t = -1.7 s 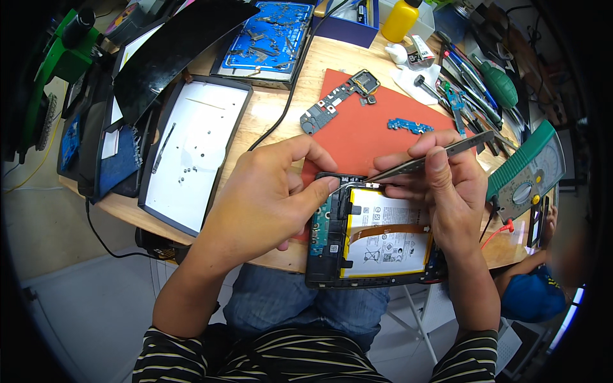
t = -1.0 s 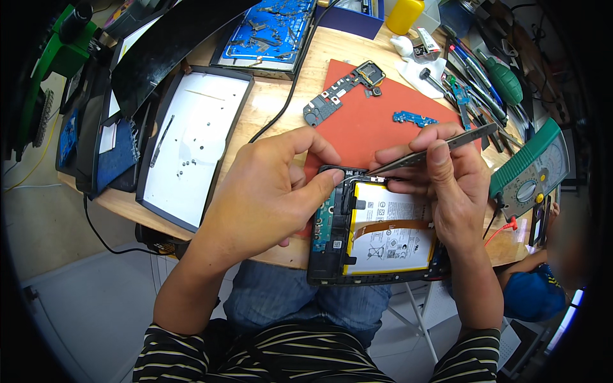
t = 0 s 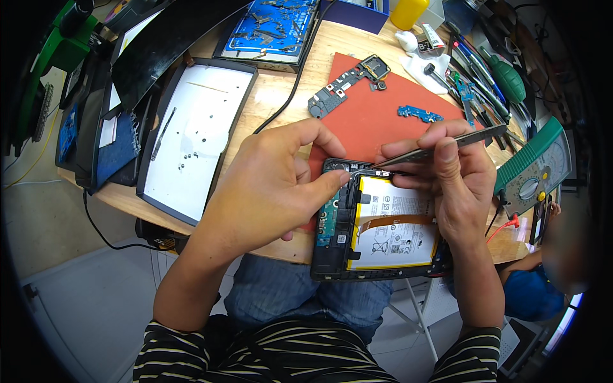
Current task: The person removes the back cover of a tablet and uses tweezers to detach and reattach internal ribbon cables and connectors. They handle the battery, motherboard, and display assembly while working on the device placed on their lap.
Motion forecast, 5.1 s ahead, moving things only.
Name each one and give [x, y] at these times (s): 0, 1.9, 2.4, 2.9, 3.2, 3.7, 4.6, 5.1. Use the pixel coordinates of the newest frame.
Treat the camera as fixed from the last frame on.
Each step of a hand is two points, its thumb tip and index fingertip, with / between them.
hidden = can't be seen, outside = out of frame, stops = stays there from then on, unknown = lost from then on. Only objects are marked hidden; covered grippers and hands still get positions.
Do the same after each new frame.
metal tweezers: [442, 147] [386, 128] [384, 127] [384, 127] [384, 126] [388, 126] [453, 148] [422, 169]
left hand: [344, 180]/[335, 161] [333, 178]/[338, 160] [327, 178]/[337, 162] [337, 182]/[337, 165] [336, 175]/[335, 162] [330, 171]/[334, 164] [339, 167]/[339, 159] [335, 167]/[338, 159]
right hand: [446, 134]/[420, 136] [356, 172]/[381, 165] [356, 174]/[380, 164] [356, 173]/[380, 163] [357, 172]/[380, 163] [359, 168]/[380, 161] [396, 160]/[394, 140] [370, 191]/[365, 168]

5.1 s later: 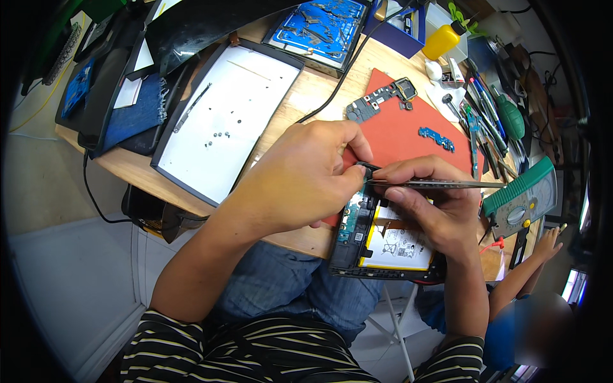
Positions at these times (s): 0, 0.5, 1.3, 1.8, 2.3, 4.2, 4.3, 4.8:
metal tweezers: [436, 184] [434, 181] [432, 180] [434, 179] [434, 180] [434, 172] [436, 170] [383, 149]
right hand: [388, 196]/[387, 176] [384, 190]/[381, 172] [385, 187]/[381, 172] [385, 185]/[381, 172] [385, 189]/[382, 173] [386, 183]/[384, 172] [391, 180]/[389, 172] [377, 177]/[385, 206]

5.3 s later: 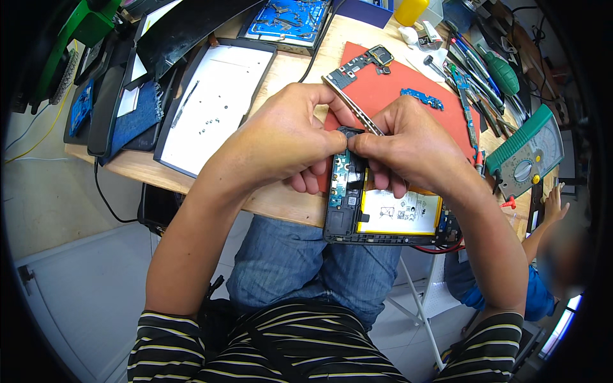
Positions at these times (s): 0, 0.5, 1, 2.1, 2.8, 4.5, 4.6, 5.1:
metal tweezers: [362, 115] [361, 114] [400, 101] [513, 150] [449, 145] [418, 144] [416, 144] [408, 140]
left hand: [347, 138]/[343, 129] [349, 139]/[344, 129] [352, 137]/[344, 128] [330, 151]/[342, 138] [328, 156]/[325, 129] [336, 169]/[334, 163] [336, 169]/[334, 164] [334, 183]/[337, 172]
right hand: [360, 145]/[373, 170] [357, 143]/[371, 168] [383, 121]/[399, 160] [505, 132]/[494, 172] [431, 143]/[412, 136] [410, 129]/[402, 143] [407, 130]/[399, 144] [400, 125]/[392, 137]

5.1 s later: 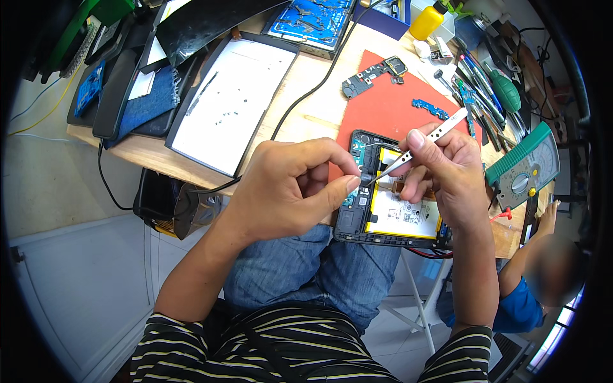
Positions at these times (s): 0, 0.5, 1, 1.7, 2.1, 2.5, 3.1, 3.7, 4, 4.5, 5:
metal tweezers: [419, 146] [409, 141] [402, 141] [460, 127] [393, 149] [391, 148] [393, 154] [380, 163] [377, 163] stops
left hand: [346, 184]/[350, 173] [359, 192]/[370, 178] [358, 187]/[368, 177] [353, 176]/[356, 164] [354, 167]/[351, 155] [354, 174]/[346, 161] [353, 169]/[343, 168] [327, 207]/[341, 198] [328, 211]/[342, 198] [337, 212]/[346, 198] [337, 211]/[343, 197]
right hand: [413, 132]/[403, 144] [400, 125]/[392, 143] [389, 128]/[382, 146] [449, 117]/[429, 132] [363, 174]/[353, 165] [364, 176]/[367, 174] [363, 186]/[369, 178] [375, 193]/[386, 192] [373, 192]/[386, 191] [373, 189]/[386, 188] [366, 191]/[386, 187]

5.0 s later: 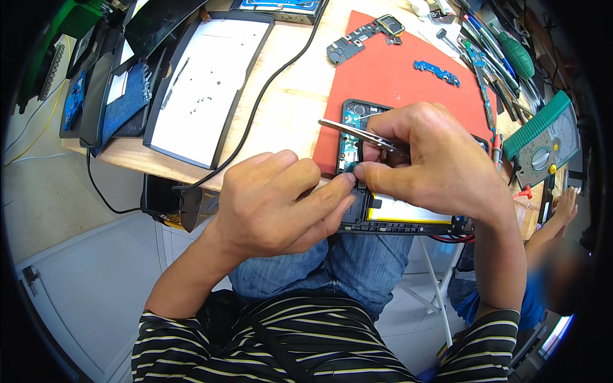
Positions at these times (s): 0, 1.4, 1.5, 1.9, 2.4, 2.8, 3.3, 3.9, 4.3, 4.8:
right hand: [366, 172]/[390, 165] [364, 168]/[387, 168] [362, 168]/[388, 168] [362, 169]/[384, 169] [362, 170]/[385, 166] [361, 174]/[379, 172] stops

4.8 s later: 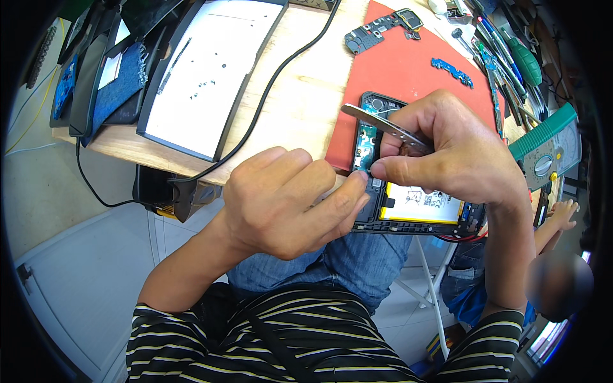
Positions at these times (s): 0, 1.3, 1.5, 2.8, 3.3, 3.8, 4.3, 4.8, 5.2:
metal tweezers: [393, 130] [388, 130] [389, 130] [404, 130] [461, 95] [402, 199] [473, 179] [417, 148] [407, 169]
left hand: [352, 196]/[354, 178] [350, 195]/[353, 178] [351, 196]/[355, 176] [350, 171]/[353, 163] [343, 144]/[340, 131] [335, 131]/[331, 118] [348, 154]/[354, 135] [348, 158]/[347, 150] [355, 173]/[354, 165]
right hand: [376, 176]/[394, 170] [375, 170]/[389, 169] [376, 171]/[391, 170] [376, 174]/[375, 162] [428, 138]/[411, 89] [396, 203]/[381, 160] [431, 179]/[428, 143] [385, 171]/[382, 149] [384, 185]/[380, 160]

